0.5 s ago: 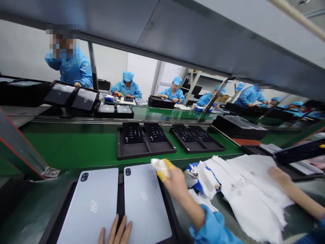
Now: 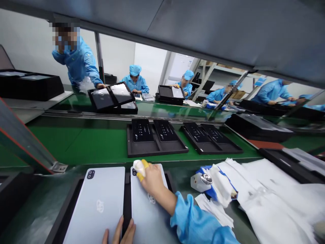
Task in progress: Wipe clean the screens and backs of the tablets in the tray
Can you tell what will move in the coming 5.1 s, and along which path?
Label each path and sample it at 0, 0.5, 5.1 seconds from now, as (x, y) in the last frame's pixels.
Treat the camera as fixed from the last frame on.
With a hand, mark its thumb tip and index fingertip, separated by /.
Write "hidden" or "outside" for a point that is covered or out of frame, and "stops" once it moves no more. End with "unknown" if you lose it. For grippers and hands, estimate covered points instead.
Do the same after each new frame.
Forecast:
white wiping cloth: (139, 167) (134, 189) (115, 206)
right hand: (139, 174)/(141, 170) (139, 202)/(134, 187) (116, 222)/(115, 199)

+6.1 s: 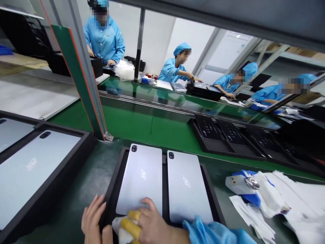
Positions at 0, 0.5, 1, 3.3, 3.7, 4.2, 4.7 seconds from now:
silver-blue tablet: (143, 176) (143, 176) (143, 176) (143, 176) (143, 176) (139, 169) (134, 162)
silver-blue tablet: (186, 183) (186, 183) (186, 183) (186, 183) (186, 183) (215, 189) (194, 179)
white wiping cloth: (123, 230) (140, 143) (149, 195) (272, 228) stops
left hand: (105, 219)/(106, 203) (125, 206)/(119, 188) (123, 206)/(117, 191) unknown
right hand: (128, 232)/(121, 216) (142, 148)/(143, 145) (154, 201)/(149, 186) (180, 190)/(181, 174) (175, 193)/(173, 168) (258, 196)/(249, 186) (219, 181)/(214, 167)

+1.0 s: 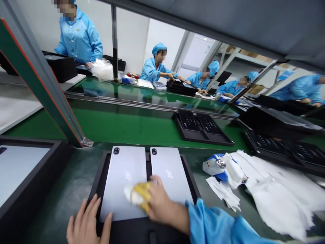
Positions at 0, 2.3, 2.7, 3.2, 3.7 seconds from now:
silver-blue tablet: (126, 178) (126, 178) (126, 178) (121, 172) (114, 165)
silver-blue tablet: (170, 176) (170, 176) (170, 176) (193, 175) (176, 170)
white wiping cloth: (133, 195) (234, 197) stops
right hand: (139, 200)/(133, 186) (162, 183)/(162, 168) (158, 187)/(154, 164) (222, 174)/(217, 167) (194, 168)/(190, 156)

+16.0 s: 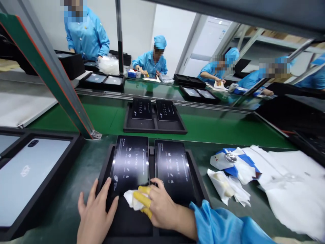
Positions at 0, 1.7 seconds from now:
white wiping cloth: (134, 199) (137, 158)
right hand: (141, 205)/(132, 189) (140, 167)/(136, 155)

